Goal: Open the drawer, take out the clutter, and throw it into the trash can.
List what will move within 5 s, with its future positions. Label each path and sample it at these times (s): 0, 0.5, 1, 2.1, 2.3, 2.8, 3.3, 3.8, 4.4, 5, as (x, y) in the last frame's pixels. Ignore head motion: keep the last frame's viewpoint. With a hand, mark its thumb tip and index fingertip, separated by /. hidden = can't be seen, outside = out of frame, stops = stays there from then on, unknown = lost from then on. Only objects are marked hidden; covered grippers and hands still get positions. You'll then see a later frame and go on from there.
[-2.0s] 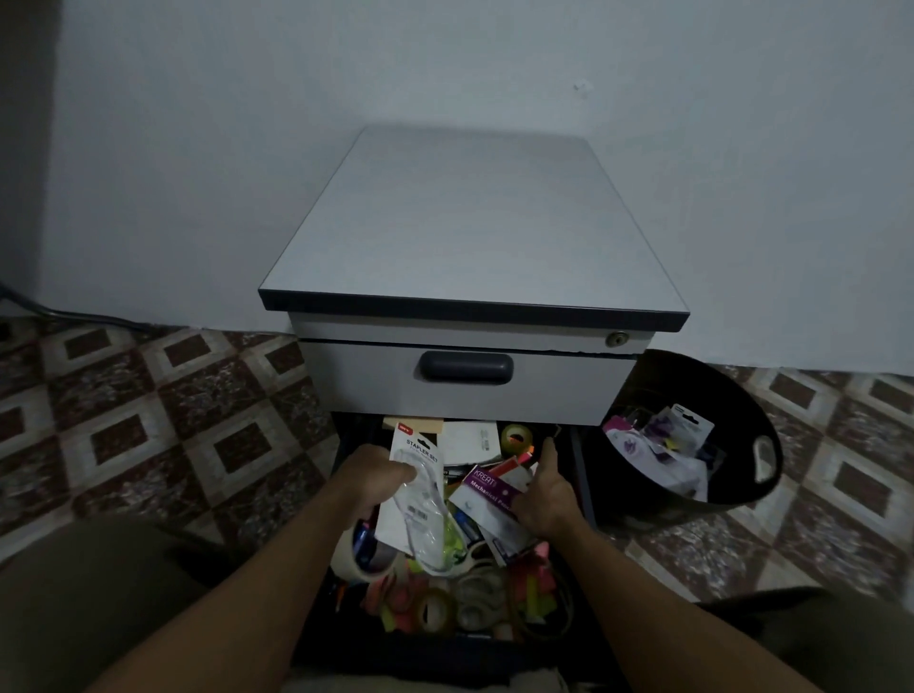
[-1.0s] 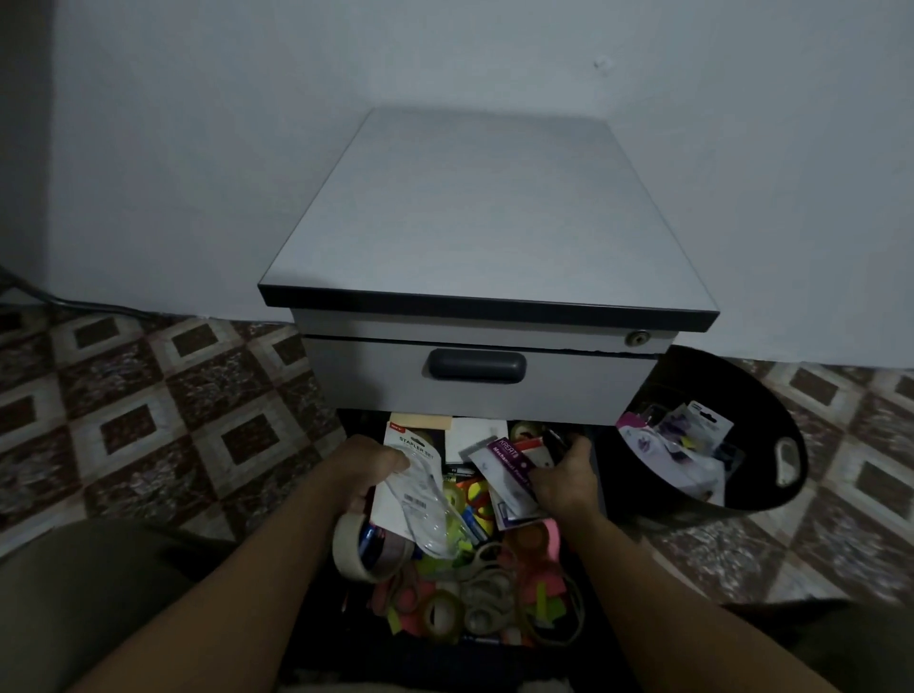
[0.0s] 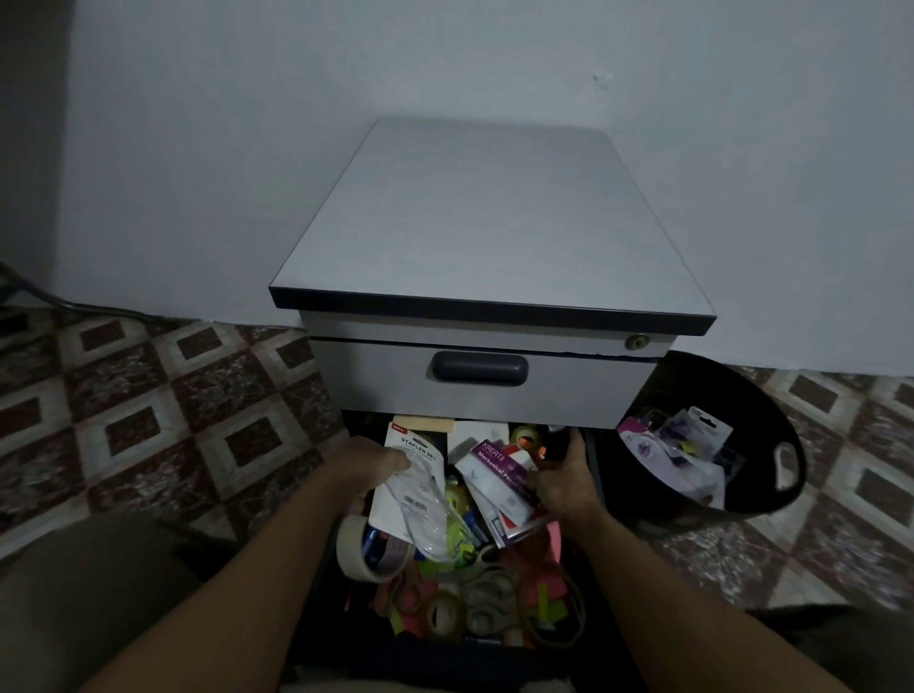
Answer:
bunch of white and yellow blister packaging: (414, 490) (413, 493) (404, 493) (397, 498) (400, 500) stops
bunch of purple and white pencil lead packaging: (503, 489) (499, 466) (476, 462) (489, 570) stops
clear plastic packaging with red label: hidden hidden hidden (487, 487) (487, 482) (466, 425) (466, 425) (469, 453) (454, 441) (452, 442)
left hand: (408, 464)/(399, 473) (407, 467)/(400, 474) (395, 466)/(390, 472) (398, 468)/(390, 471) (404, 476)/(391, 483) (405, 461)/(377, 429) (405, 443)/(380, 436) (400, 437)/(383, 438) (395, 432)/(383, 437) (393, 430)/(382, 438)
right hand: (516, 480)/(556, 428) (527, 463)/(536, 433) (502, 464)/(507, 429) (524, 533)/(515, 512) (510, 535)/(512, 506) (463, 479)/(474, 428) (450, 489)/(460, 468) (492, 459)/(514, 434) (486, 468)/(502, 442) (498, 460)/(510, 421)

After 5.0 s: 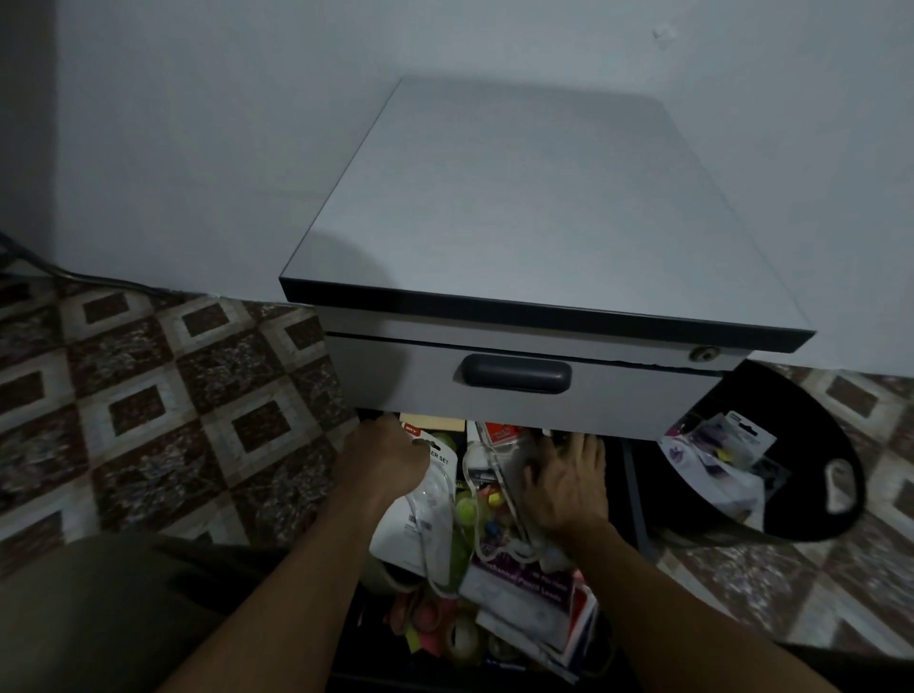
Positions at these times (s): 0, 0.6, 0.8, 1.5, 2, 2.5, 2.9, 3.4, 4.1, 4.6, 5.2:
bunch of white and yellow blister packaging: (421, 514) (424, 518) (429, 519) (430, 514) (431, 505) (428, 503) (428, 501) (438, 504) (428, 517) (410, 522) (394, 521)
clear plastic packaging with red label: (503, 486) (538, 520) (538, 520) (538, 520) (508, 510) (506, 490) (512, 501) (521, 498) (502, 482) (510, 502) (546, 506)
left hand: (413, 433)/(401, 440) (425, 442)/(403, 454) (429, 457)/(402, 430) (432, 492)/(434, 468) (425, 484)/(419, 465) (418, 477)/(414, 460) (423, 474)/(419, 460) (429, 477)/(428, 466) (444, 499)/(431, 488) (428, 492)/(402, 478) (412, 480)/(399, 478)
right hand: (525, 468)/(538, 424) (513, 537)/(522, 483) (489, 577)/(491, 523) (469, 540)/(461, 528) (495, 457)/(504, 429) (499, 457)/(528, 423) (521, 505)/(549, 453) (447, 565)/(477, 489) (494, 509)/(499, 493) (521, 522)/(571, 482) (570, 488)/(573, 501)

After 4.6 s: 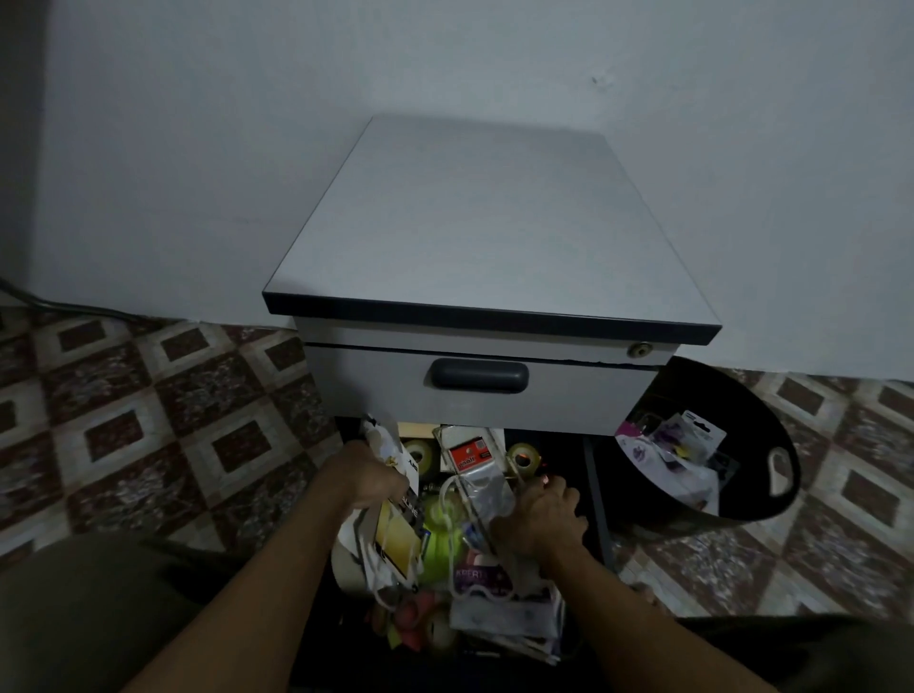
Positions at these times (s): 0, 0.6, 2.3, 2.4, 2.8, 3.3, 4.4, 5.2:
bunch of white and yellow blister packaging: (387, 522) (372, 517) (364, 534) (365, 532) (364, 526) (361, 521) (382, 547) (575, 535)
bunch of purple and white pencil lead packaging: (506, 606) (506, 606) hidden (504, 616) (529, 540) (517, 542) (516, 604) (792, 566)
clear plastic packaging with red label: (483, 500) (515, 500) hidden (458, 570) (507, 484) (502, 485) (494, 529) (709, 488)
left hand: (403, 491)/(379, 481) (387, 480)/(376, 478) (382, 499)/(364, 488) (382, 502)/(366, 486) (377, 495)/(349, 461) (369, 489)/(351, 484) (395, 519)/(381, 518) (589, 512)/(580, 510)
right hand: (492, 517)/(539, 479) (535, 481)/(539, 495) unknown

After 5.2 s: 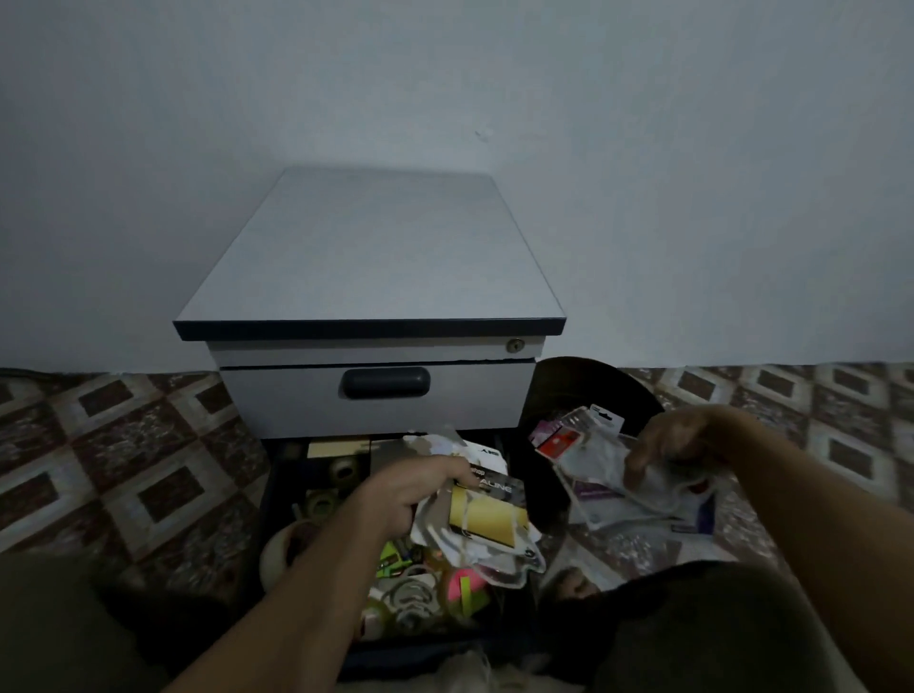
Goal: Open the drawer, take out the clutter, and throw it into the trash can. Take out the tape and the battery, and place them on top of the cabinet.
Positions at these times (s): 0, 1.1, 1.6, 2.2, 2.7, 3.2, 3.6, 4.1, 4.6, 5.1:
bunch of white and yellow blister packaging: (478, 510) (598, 458) (597, 435) (562, 437) stops
bunch of purple and white pencil lead packaging: (643, 503) (614, 407) (614, 407) hidden hidden hidden hidden hidden hidden hidden
clear plastic packaging with red label: (597, 460) (590, 409) stops
cream masking tape roll: (290, 557) (290, 557) (290, 557) (290, 557) (290, 557) (302, 545) (303, 537) (340, 523) (287, 418) (280, 238)
large thin yellow tape roll: (468, 597) (468, 597) (468, 597) (468, 597) (468, 597) (470, 589) (469, 587) (441, 528) (365, 412) (365, 232)
left hand: (481, 483)/(477, 484) (600, 442)/(585, 445) (589, 400)/(585, 409) (484, 429)/(473, 443) (342, 508)/(320, 517) (304, 629)/(318, 560) (314, 576)/(321, 557) (343, 516)/(337, 510) (285, 410)/(290, 405) (272, 244)/(276, 235)
right hand: (636, 488)/(641, 484) (642, 405)/(650, 410) (644, 398)/(648, 419) (575, 425)/(574, 435) (443, 518)/(452, 517) (447, 615)/(454, 583) (442, 604)/(453, 573) (433, 537)/(440, 518) (384, 411)/(380, 425) (377, 245)/(373, 241)

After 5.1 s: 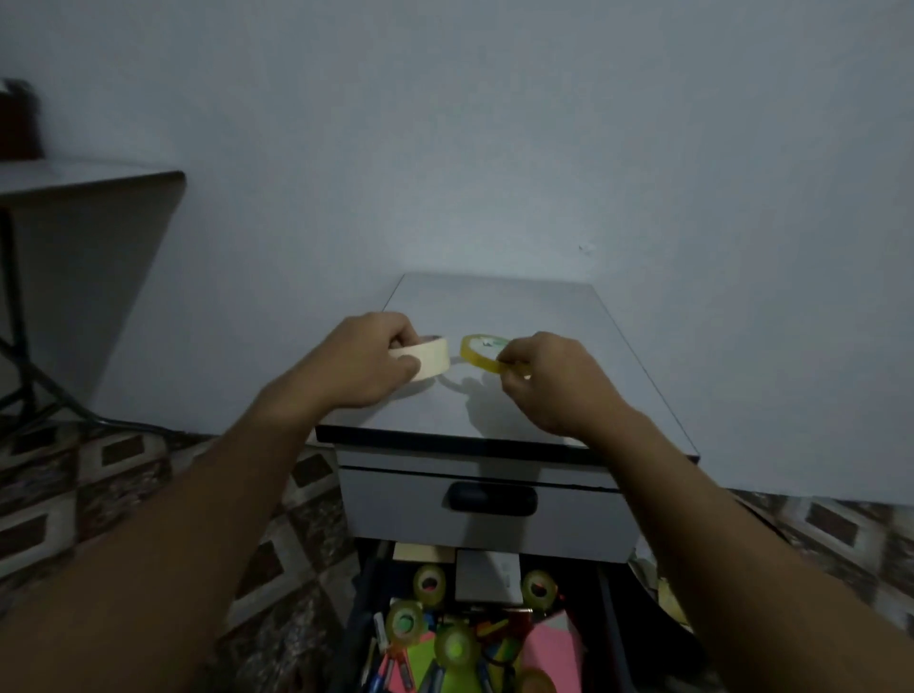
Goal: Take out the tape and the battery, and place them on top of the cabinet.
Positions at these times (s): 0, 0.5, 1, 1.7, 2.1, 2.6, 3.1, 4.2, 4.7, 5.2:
cream masking tape roll: (418, 357) (413, 331) stops
large thin yellow tape roll: (493, 353) (479, 342) (482, 334) stops
small yellow tape roll: (406, 620) (406, 620) (406, 620) (406, 620) (406, 620) hidden hidden (426, 573) (408, 383) (401, 371)
small yellow tape roll: (534, 683) (534, 683) (534, 683) (534, 683) (534, 683) (534, 683) (525, 676) (495, 572) (499, 385) (482, 370)
left hand: (412, 364)/(416, 355) (411, 343)/(418, 328) (413, 340)/(417, 324) (389, 348)/(391, 335) (419, 442)/(422, 448) (425, 647)/(431, 593) (406, 662)/(417, 595) (433, 596)/(434, 571) (420, 387)/(420, 362) (415, 378)/(394, 351)
right hand: (506, 368)/(499, 362) (491, 356)/(487, 349) (487, 342)/(481, 341) (501, 361)/(500, 346) (540, 445)/(522, 443) (529, 671)/(519, 642) outside/(518, 650) (482, 592)/(481, 542) (487, 394)/(495, 361) (469, 375)/(498, 352)

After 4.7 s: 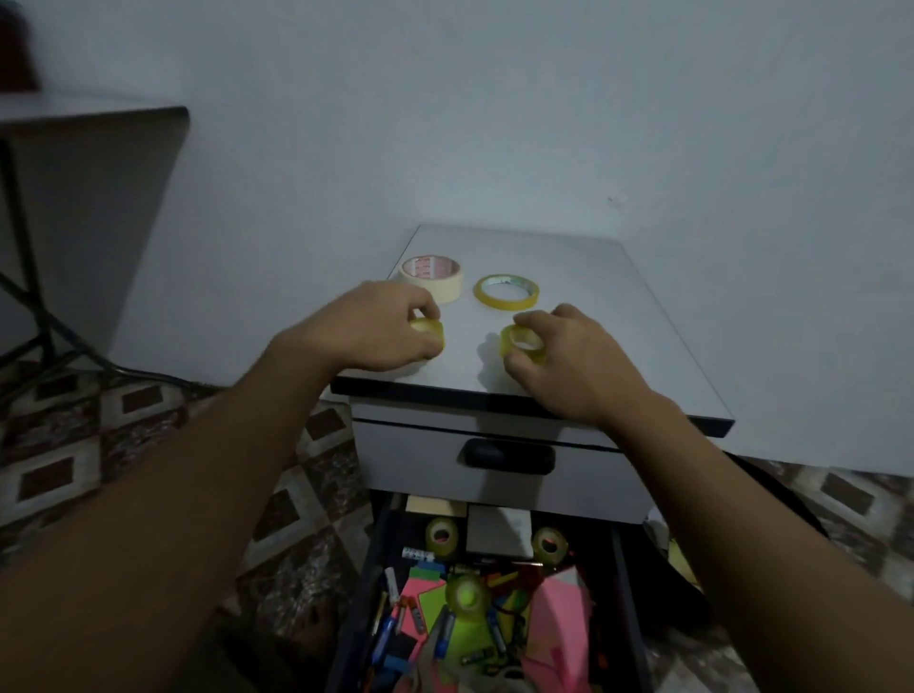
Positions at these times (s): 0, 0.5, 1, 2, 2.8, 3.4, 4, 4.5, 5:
small yellow tape roll: (426, 336) (418, 324) (409, 320) (399, 317) stops
small yellow tape roll: (521, 342) (502, 325) (510, 325) (525, 323) stops
small yellow tape roll: (467, 594) (467, 594) (467, 594) (467, 594) (475, 597) (475, 592) (448, 543) (447, 568) (446, 596)
small yellow tape roll: (550, 544) (550, 544) (550, 544) (550, 544) (550, 544) (549, 542) (525, 558) (522, 558) (483, 631)
small yellow tape roll: (441, 536) (441, 536) (441, 536) (441, 536) (441, 536) (441, 536) (446, 528) (443, 556) (439, 588)
left hand: (440, 339)/(440, 314) (433, 331)/(411, 302) (422, 321)/(396, 304) (414, 331)/(404, 327) (470, 616)/(484, 558) (476, 604)/(473, 562) (453, 545)/(451, 502) (451, 560)/(446, 533) (449, 614)/(441, 582)
right hand: (511, 348)/(519, 315) (490, 329)/(522, 306) (502, 334)/(528, 315) (550, 355)/(552, 337) (524, 616)/(516, 556) (521, 572)/(527, 547) (526, 583)/(521, 571) (516, 582)/(513, 539) (469, 652)/(475, 636)

